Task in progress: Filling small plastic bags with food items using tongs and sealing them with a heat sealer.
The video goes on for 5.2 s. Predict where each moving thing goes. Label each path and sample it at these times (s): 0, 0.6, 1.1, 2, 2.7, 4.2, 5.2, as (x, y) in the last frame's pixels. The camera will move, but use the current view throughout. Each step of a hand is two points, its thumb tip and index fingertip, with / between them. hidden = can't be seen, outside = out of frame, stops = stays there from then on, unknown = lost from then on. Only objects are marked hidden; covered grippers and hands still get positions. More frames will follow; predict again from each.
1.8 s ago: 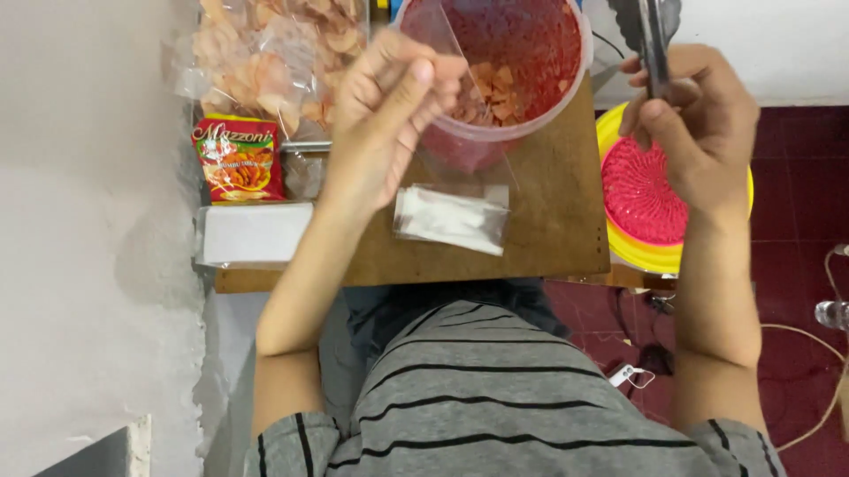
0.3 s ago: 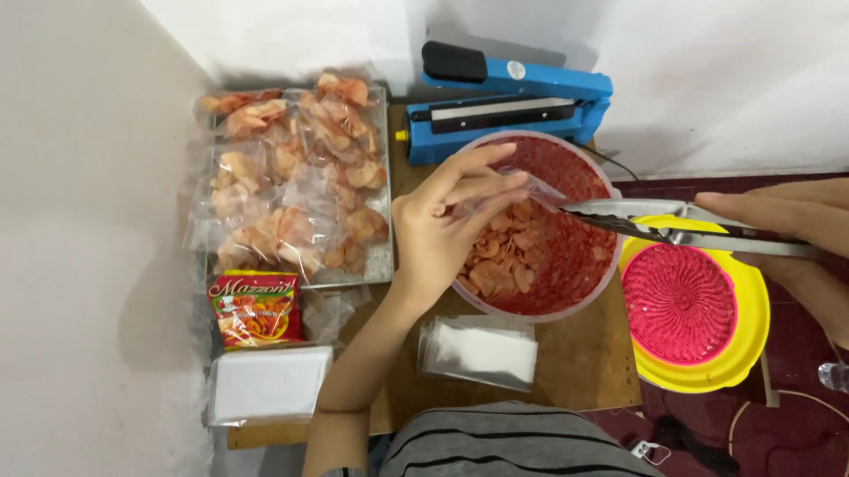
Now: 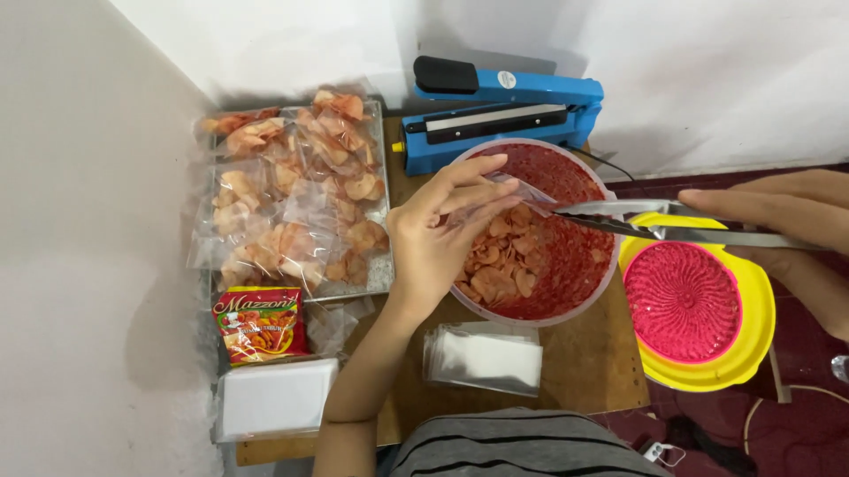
metal tongs: (683, 223) (672, 211) (665, 216) (622, 227) (542, 234) (589, 231) hidden
small clear plastic bag: (511, 195) (509, 203) (510, 210) (521, 221) (495, 222) (496, 202) (491, 201)
left hand: (511, 208)/(500, 163) (524, 210)/(514, 167) (526, 214)/(519, 169) (525, 231)/(536, 188) (522, 235)/(523, 195) (530, 213)/(519, 184) (523, 207)/(521, 175)
right hand: (729, 243)/(687, 195) (722, 233)/(676, 180) (726, 233)/(672, 184) (697, 236)/(630, 196) (661, 236)/(568, 208) (658, 229)/(595, 202) (541, 227)/(545, 244)

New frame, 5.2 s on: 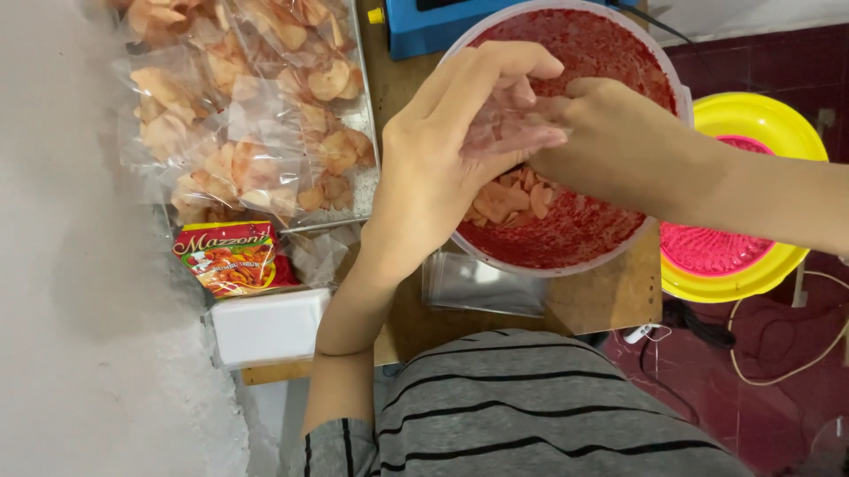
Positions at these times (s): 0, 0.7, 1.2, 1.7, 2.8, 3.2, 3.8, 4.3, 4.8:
metal tongs: hidden (777, 32) (825, 18) (806, 39) (722, 85) (812, 39) (753, 92) (712, 110) (702, 125)
small clear plastic bag: (501, 125) (502, 116) (517, 108) (518, 112) (526, 136) (517, 141) (513, 147) (514, 150) (521, 158)
small orange chip: hidden (582, 69) (578, 75) (566, 101) (531, 133) hidden hidden hidden hidden
left hand: (552, 131)/(557, 83) (555, 133)/(540, 87) (568, 131)/(560, 86) (572, 137)/(572, 87) (573, 165)/(589, 99) (574, 159)/(590, 67) (587, 162)/(596, 64) (576, 167)/(599, 87) (580, 173)/(606, 80)
right hand: (567, 135)/(570, 159) outside outside outside outside/(718, 9) outside outside/(748, 43) (809, 119)/(705, 50) (795, 136)/(708, 65)

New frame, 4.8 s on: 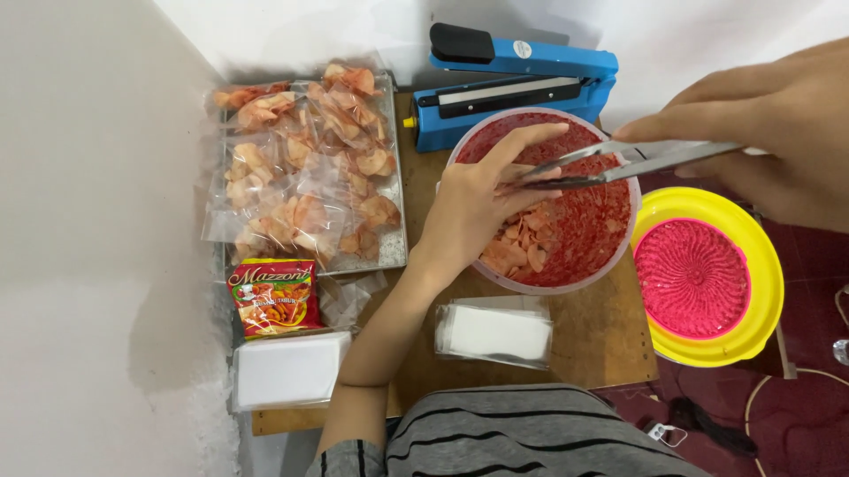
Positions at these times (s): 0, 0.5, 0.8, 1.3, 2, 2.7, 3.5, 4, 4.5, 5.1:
metal tongs: (624, 162) (571, 179) (558, 190) (569, 203) (604, 200) (725, 116) (640, 138) (646, 167) (725, 175) (643, 249)
small clear plastic bag: (515, 182) (514, 184) (517, 181) (538, 196) (537, 203) (407, 130) (397, 174) (410, 211) (307, 240) (513, 312)
round plastic tub of red-seasoned chips: (543, 200) (543, 200) (543, 200) (543, 200) (543, 200) (543, 200) (528, 202) (535, 237) (546, 250) (546, 250)
left hand: (554, 193)/(560, 131) (552, 201)/(558, 122) (548, 208)/(536, 146) (555, 218)/(554, 164) (549, 222)/(578, 197) (442, 108)/(431, 116) (425, 143)/(414, 152) (435, 178)/(422, 189) (346, 214)/(290, 219) (584, 304)/(535, 248)
right hand: (677, 165)/(618, 127) (637, 172)/(581, 153) (594, 211)/(558, 173) (572, 208)/(588, 188) (625, 224)/(597, 163) (711, 157)/(725, 122) (621, 177)/(633, 157) (627, 207)/(635, 184) (704, 219)/(730, 188) (666, 265)/(656, 241)

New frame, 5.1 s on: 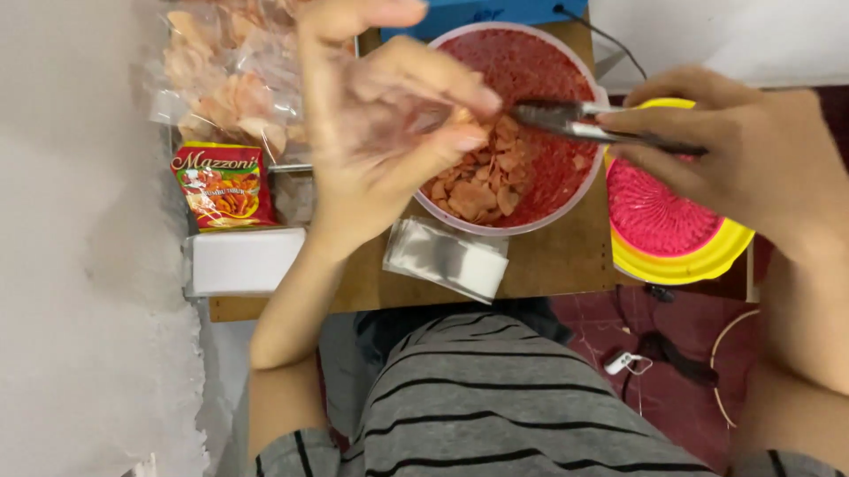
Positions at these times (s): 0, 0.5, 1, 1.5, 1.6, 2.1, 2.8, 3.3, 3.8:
metal tongs: (597, 125) (531, 142) (560, 93) (553, 107) (545, 109) (543, 128) (564, 120) (555, 108) (535, 136)
small clear plastic bag: (391, 122) (402, 46) (532, 101) (533, 110) (533, 116) (534, 127) (526, 123) (500, 90) (407, 19)
left hand: (479, 125)/(403, 24) (486, 74)/outside (525, 135)/(538, 15) (537, 117)/(549, 66) (540, 123)/(553, 71) (529, 132)/(551, 65) (536, 152)/(557, 70) (546, 138)/(549, 35) (475, 26)/outside
right hand: (618, 141)/(612, 115) (583, 133)/(537, 131) (590, 120)/(566, 66) (555, 127)/(534, 73) (556, 136)/(544, 81) (542, 120)/(560, 80) (559, 124)/(571, 80) (636, 72)/(585, 66) (589, 120)/(573, 113)

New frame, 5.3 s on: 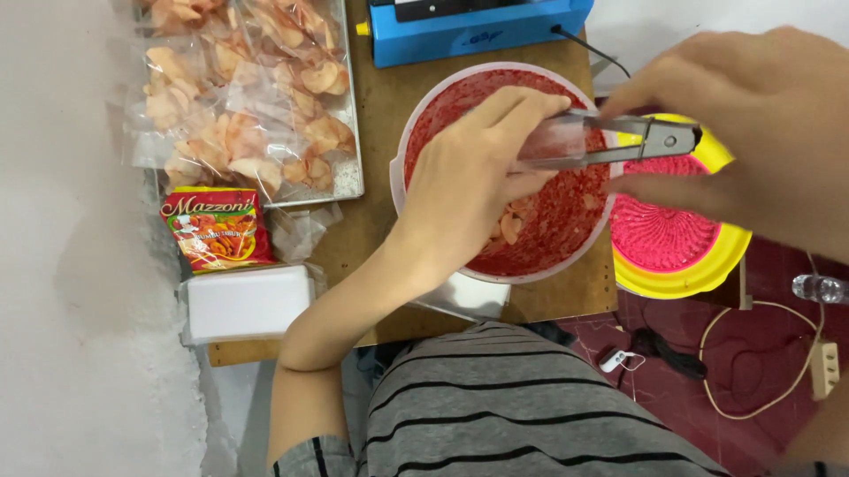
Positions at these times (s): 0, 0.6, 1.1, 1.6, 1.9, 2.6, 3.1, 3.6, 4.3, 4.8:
metal tongs: (590, 140) (563, 169) (553, 157) (556, 160) (547, 172) hidden hidden (574, 144) (769, 14) (744, 81)
small clear plastic bag: (547, 143) (552, 159) (540, 145) (414, 93) (416, 82) (463, 153) (462, 147) (438, 135) (459, 157) (486, 172)
large curled chip: hidden hidden hidden hidden hidden hidden hidden hidden outside (621, 44)
left hand: (543, 174)/(564, 109) (545, 187)/(564, 129) (536, 175)/(551, 106) (495, 88)/(459, 48) (483, 60)/(458, 78) (520, 141)/(554, 134) (510, 138)/(547, 116) (499, 133)/(487, 73) (518, 166)/(523, 143) (555, 170)/(574, 143)
right hand: (612, 182)/(611, 113) (569, 184)/(579, 124) (561, 181)/(554, 107) (582, 199)/(568, 144) (658, 143)/(603, 183) (480, 160)/(484, 179) (503, 173)/(507, 178) (582, 161)/(557, 140) (797, 81)/(783, 41) (768, 144)/(764, 61)

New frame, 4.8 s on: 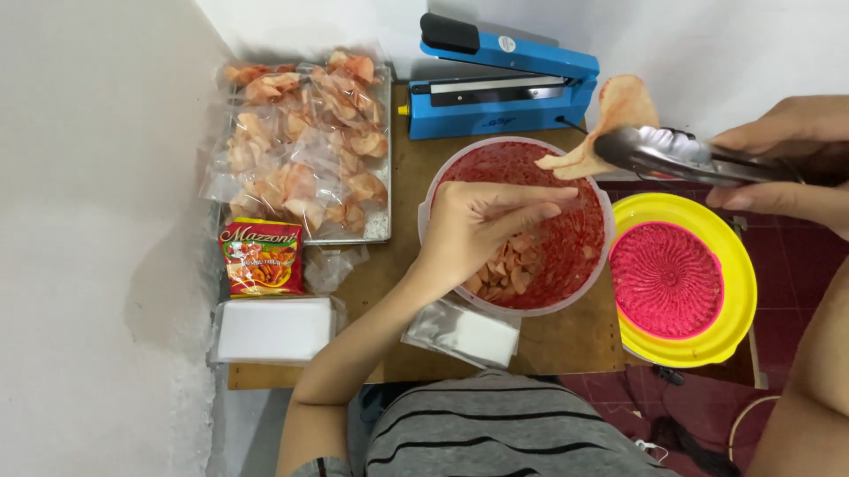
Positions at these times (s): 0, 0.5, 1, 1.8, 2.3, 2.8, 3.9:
metal tongs: (703, 160) (681, 182) (675, 195) (691, 212) (690, 205) (698, 214) (674, 216)
small clear plastic bag: (501, 212) (499, 212) (496, 219) (505, 228) (501, 230) (503, 239) (508, 224)
large curled chip: (608, 130) (587, 159) (575, 175) (589, 195) (588, 184) (604, 194) (549, 191)
left hand: (555, 212)/(569, 193) (546, 216)/(555, 187) (549, 227)/(561, 197) (550, 239)/(563, 212) (545, 237)/(560, 204) (539, 250)/(558, 203) (533, 229)/(537, 231)
right hand: (729, 208)/(715, 146) (702, 226)/(683, 164) (697, 231)/(674, 175) (721, 250)/(692, 189) (726, 244)/(696, 184) (739, 247)/(701, 190) (700, 257)/(672, 188)

